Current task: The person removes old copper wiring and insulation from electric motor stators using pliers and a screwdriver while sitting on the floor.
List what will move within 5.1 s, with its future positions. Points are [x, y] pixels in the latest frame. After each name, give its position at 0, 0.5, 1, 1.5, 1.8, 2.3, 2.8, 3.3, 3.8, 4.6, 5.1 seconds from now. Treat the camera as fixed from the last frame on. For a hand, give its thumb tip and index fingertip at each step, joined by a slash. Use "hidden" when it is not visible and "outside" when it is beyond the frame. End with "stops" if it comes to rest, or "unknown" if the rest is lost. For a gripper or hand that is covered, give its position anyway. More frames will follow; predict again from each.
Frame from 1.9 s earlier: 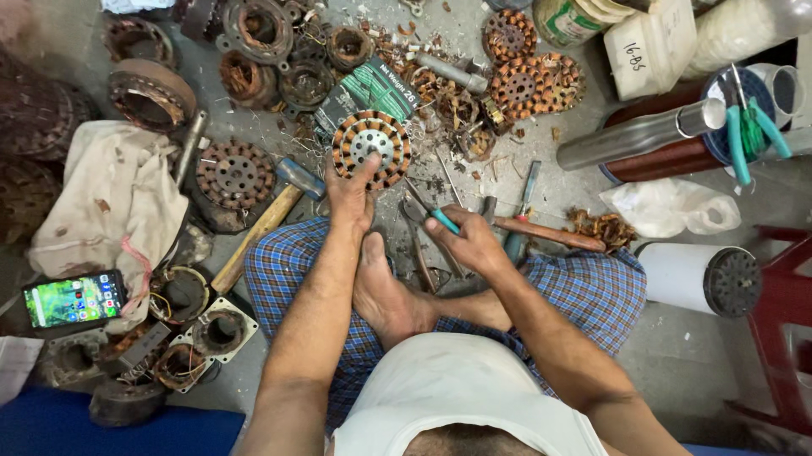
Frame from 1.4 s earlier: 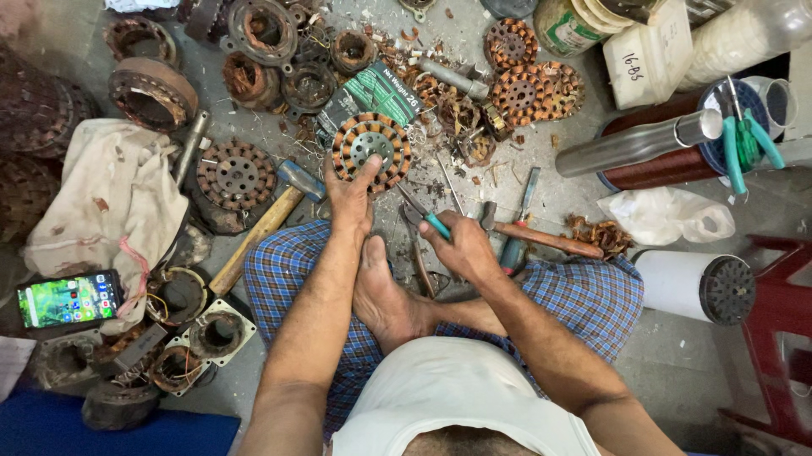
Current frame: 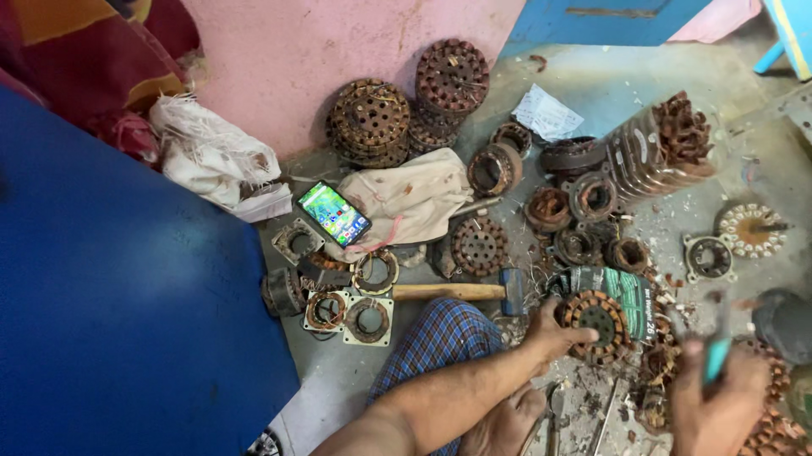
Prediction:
round stator with copper coils: [593, 327] [605, 333] [602, 329] [610, 334] [620, 348] [606, 334] [615, 339] [610, 322] [612, 325] [623, 331] [604, 327]
teal-handled long-nose pliers: [717, 348] [728, 236] [645, 433] [646, 433] [632, 439] [662, 411] [751, 217] [654, 427] [649, 422] [624, 410] [656, 397]
left hand: [594, 335]/[556, 300] [601, 346]/[576, 314] [604, 341]/[581, 310] [613, 346]/[593, 314] [620, 354]/[612, 331] [610, 345]/[590, 311] [610, 324]/[601, 316] [609, 320]/[591, 303] [612, 325]/[589, 303] [618, 333]/[606, 312] [607, 335]/[584, 306]
right hand: [692, 355]/[698, 365] [714, 259]/[732, 261] [633, 435]/[624, 440] [634, 438]/[632, 453] [654, 439]/[627, 447] [647, 416]/[663, 417] [741, 242]/[749, 239] [645, 429]/[638, 439] [636, 425]/[636, 449] [643, 419]/[610, 422] [649, 406]/[655, 402]

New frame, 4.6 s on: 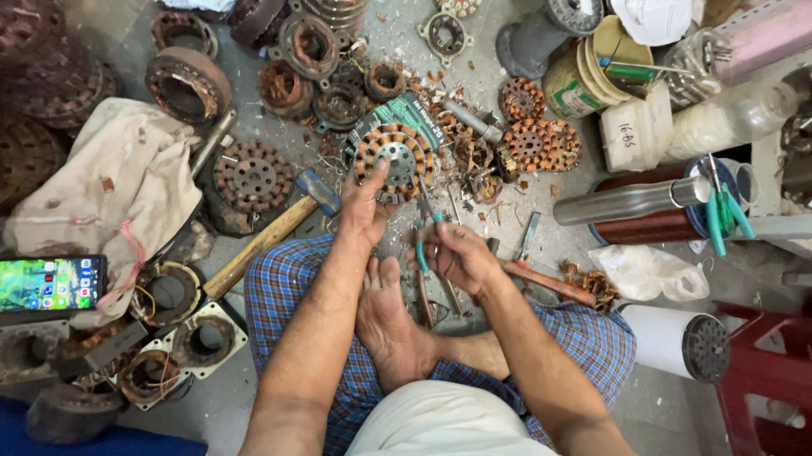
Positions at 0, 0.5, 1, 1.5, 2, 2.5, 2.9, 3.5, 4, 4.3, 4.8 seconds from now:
round stator with copper coils: [393, 163] [384, 169] [386, 162] [381, 166] [388, 168] [384, 172] [389, 175] [381, 177] [375, 149] [378, 163] [385, 166]
teal-handled long-nose pliers: [429, 228] [439, 201] [408, 20] [444, 224] [434, 230] [432, 230] [433, 229] [453, 135] [424, 113] [442, 231] [437, 224]
left hand: [387, 172]/[375, 156] [389, 174]/[360, 162] [391, 170]/[362, 162] [384, 171]/[366, 154] [384, 174]/[369, 162] [381, 172]/[363, 164] [385, 173]/[364, 162] [386, 184]/[361, 170] [378, 158]/[354, 155] [381, 166]/[361, 156] [392, 172]/[361, 160]
right hand: [442, 224]/[426, 245] [438, 213]/[441, 205] [415, 50]/[419, 53] [440, 239]/[446, 246] [426, 249]/[431, 254] [428, 247]/[441, 253] [428, 246]/[428, 254] [441, 149]/[446, 141] [419, 136]/[417, 142] [436, 242]/[441, 250] [432, 236]/[435, 251]

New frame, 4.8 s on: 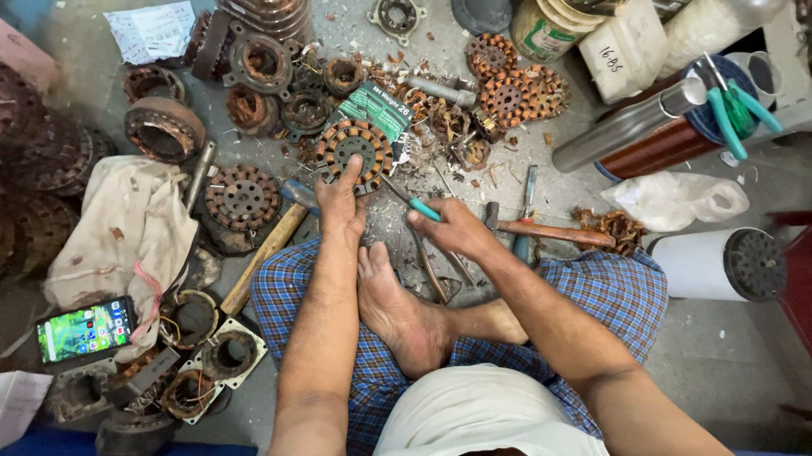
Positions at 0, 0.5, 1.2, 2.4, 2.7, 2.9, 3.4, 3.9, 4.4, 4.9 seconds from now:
round stator with copper coils: [354, 157] [364, 155] [360, 160] [358, 153] [363, 153] [366, 155] [376, 157] [372, 159] [366, 154] [359, 155]
teal-handled long-nose pliers: [415, 203] [411, 203] [342, 10] [424, 204] [420, 208] [413, 213] [425, 217] [405, 215] outside [438, 204]
left hand: [359, 161]/[333, 156] [363, 160]/[352, 154] [363, 160]/[354, 152] [363, 159]/[334, 160] [366, 157]/[354, 153] [368, 161]/[357, 153] [369, 160]/[348, 154] [374, 162]/[348, 157] [368, 160]/[341, 165] [364, 157]/[344, 155]
right hand: [411, 216]/[420, 230] [407, 206]/[404, 224] [345, 31]/[360, 27] [420, 216]/[428, 229] [422, 207]/[419, 228] [423, 207]/[415, 226] [417, 229]/[428, 232] [403, 223]/[415, 216] [349, 6]/outside [430, 217]/[439, 225]

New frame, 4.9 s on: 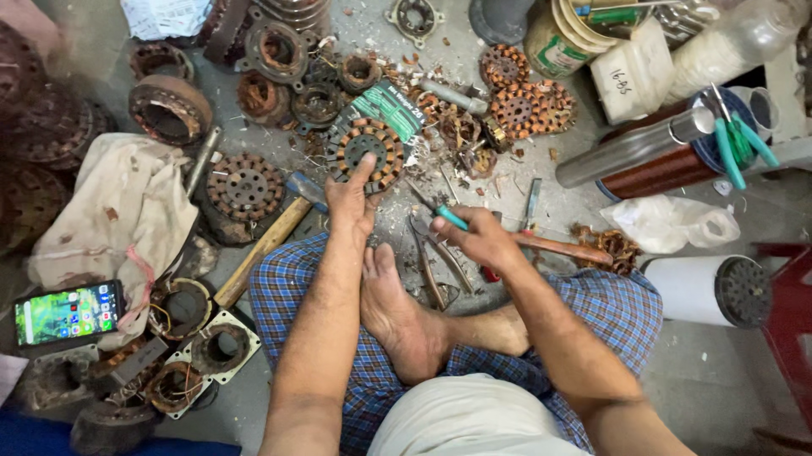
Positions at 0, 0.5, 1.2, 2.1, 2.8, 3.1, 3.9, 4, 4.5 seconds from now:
round stator with copper coils: [365, 156] [372, 153] [376, 163] [373, 158] [387, 163] [381, 167] [372, 155] stops
teal-handled long-nose pliers: [441, 210] [434, 208] [432, 206] [443, 211] [431, 210] [425, 220] [416, 117] [432, 173] [442, 209]
left hand: [372, 158]/[350, 155] [381, 161]/[348, 155] [383, 168]/[353, 168] [380, 162]/[339, 174] [385, 163]/[365, 162] [379, 163]/[368, 166] [379, 160]/[350, 160] [377, 161]/[353, 154] [379, 160]/[359, 157]
right hand: [433, 222]/[440, 231] [426, 214]/[428, 232] [422, 218]/[426, 212] [435, 224]/[443, 229] [422, 215]/[420, 232] [421, 229]/[428, 223] [407, 132]/[414, 135] [423, 182]/[429, 187] [435, 222]/[443, 232]

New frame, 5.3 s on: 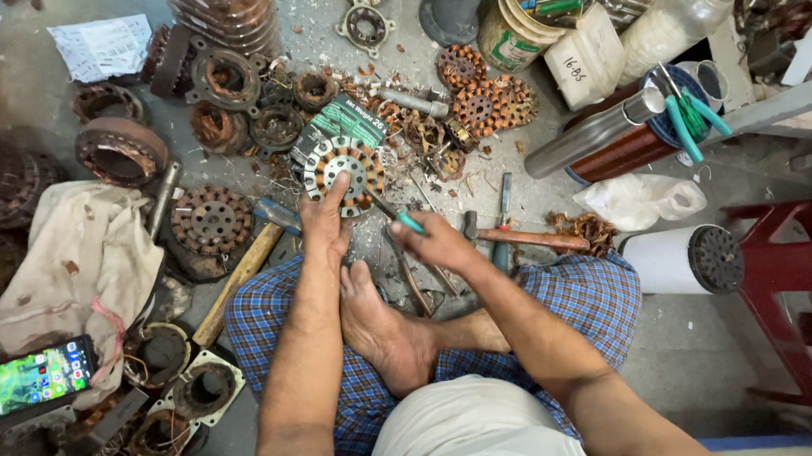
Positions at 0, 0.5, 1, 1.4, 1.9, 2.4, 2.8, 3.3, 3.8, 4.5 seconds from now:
round stator with copper coils: [344, 176] [343, 177] [327, 170] [322, 170] [335, 174] [344, 183] [331, 171] [323, 167] [315, 168] [327, 169]
teal-handled long-nose pliers: [401, 218] [389, 225] outside [396, 190] [400, 209] [384, 230] [383, 74] [358, 108] [300, 45] [399, 206]
left hand: [344, 178]/[331, 170] [348, 183]/[334, 181] [328, 180]/[299, 180] [328, 176]/[297, 178] [340, 179]/[315, 170] [351, 179]/[326, 172] [330, 175]/[313, 171] [333, 176]/[298, 182] [322, 173]/[289, 185] [329, 172]/[312, 163]
right hand: [397, 229]/[402, 242] [390, 238]/[405, 228] [310, 25]/outside [391, 206]/[397, 210] [397, 221]/[400, 236] [392, 243]/[403, 232] [367, 98]/[368, 84] [351, 118]/[360, 121] [305, 75]/[323, 80] [401, 210]/[407, 229]

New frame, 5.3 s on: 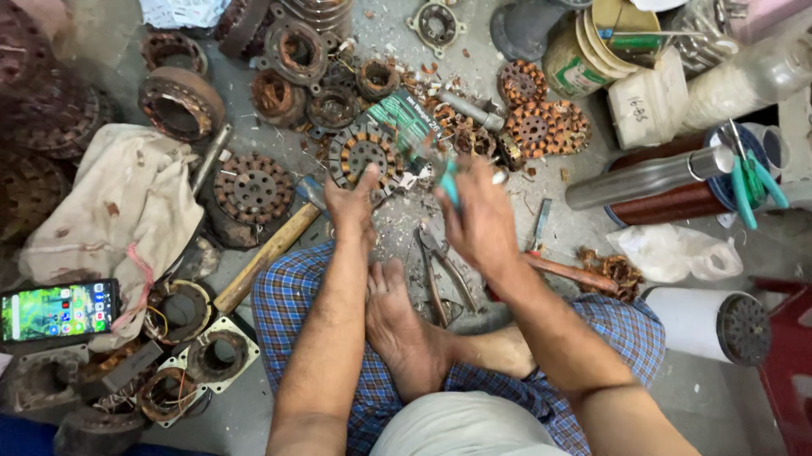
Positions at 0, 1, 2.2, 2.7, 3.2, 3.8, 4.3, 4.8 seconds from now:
round stator with copper coils: [367, 161] [373, 165] [325, 167] [333, 162] [339, 196] [378, 267] [390, 285] [418, 323]
teal-handled long-nose pliers: [445, 177] [448, 214] hidden [443, 200] [477, 230] stops
left hand: [377, 169]/[350, 164] [381, 172]/[349, 161] [328, 169]/[316, 176] [332, 168]/[315, 166] [336, 209]/[297, 204] [387, 283]/[347, 248] [394, 304]/[358, 266] [426, 344]/[387, 293]
right hand: [438, 189]/[445, 184] [441, 228]/[449, 236] unknown

